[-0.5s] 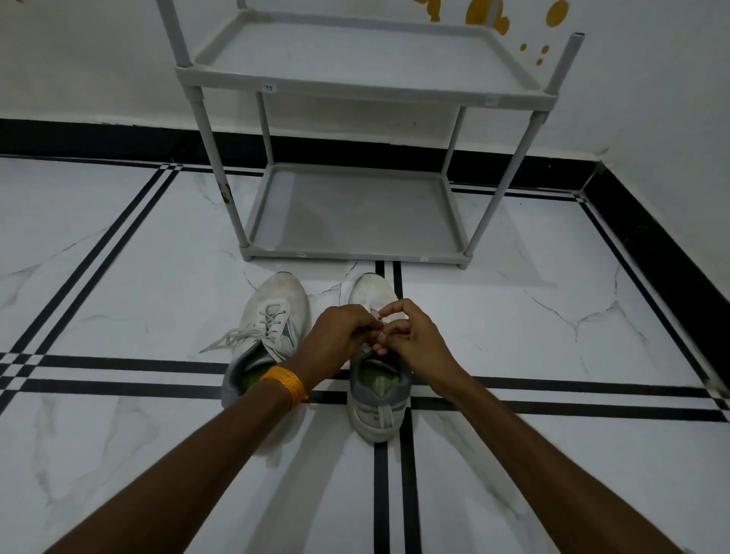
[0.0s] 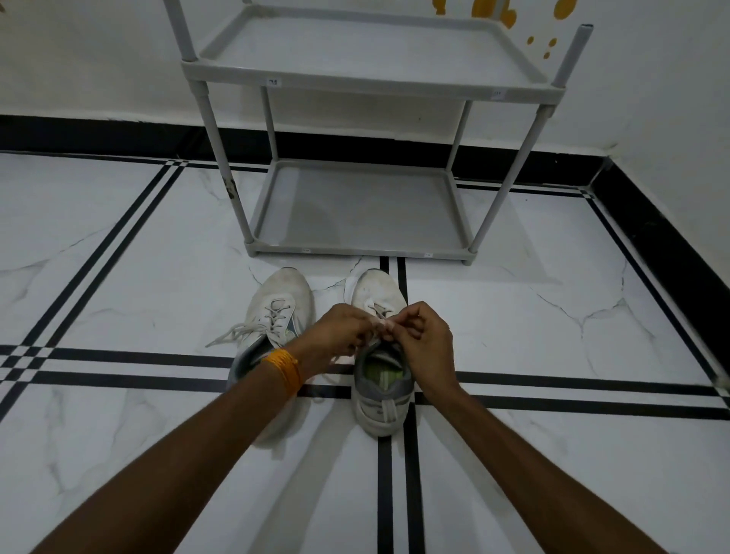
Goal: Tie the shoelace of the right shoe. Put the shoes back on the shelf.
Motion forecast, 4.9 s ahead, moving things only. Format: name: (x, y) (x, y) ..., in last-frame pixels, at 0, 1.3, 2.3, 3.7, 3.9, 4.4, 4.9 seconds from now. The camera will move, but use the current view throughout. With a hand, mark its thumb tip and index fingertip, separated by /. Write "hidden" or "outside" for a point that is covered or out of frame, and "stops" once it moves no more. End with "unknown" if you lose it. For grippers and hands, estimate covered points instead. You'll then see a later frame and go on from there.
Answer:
white sneaker (left-foot): (271, 342) (271, 342) (271, 342) (271, 342) (274, 348) (314, 274) outside
white sneaker (right-foot): (381, 353) (381, 353) (381, 353) (381, 353) (370, 349) (383, 293) outside
white shoelace: (383, 326) (380, 339) (381, 337) (373, 332) (367, 329) (383, 277) outside
left hand: (377, 321)/(380, 336) (341, 324)/(345, 324) (364, 333)/(355, 337) (270, 324)/(252, 310) (260, 362)/(253, 325) (296, 304)/(283, 262) outside
right hand: (389, 324)/(396, 323) (434, 350)/(443, 362) (392, 346)/(405, 344) (376, 354)/(397, 336) (388, 355)/(391, 351) (414, 311)/(406, 301) outside

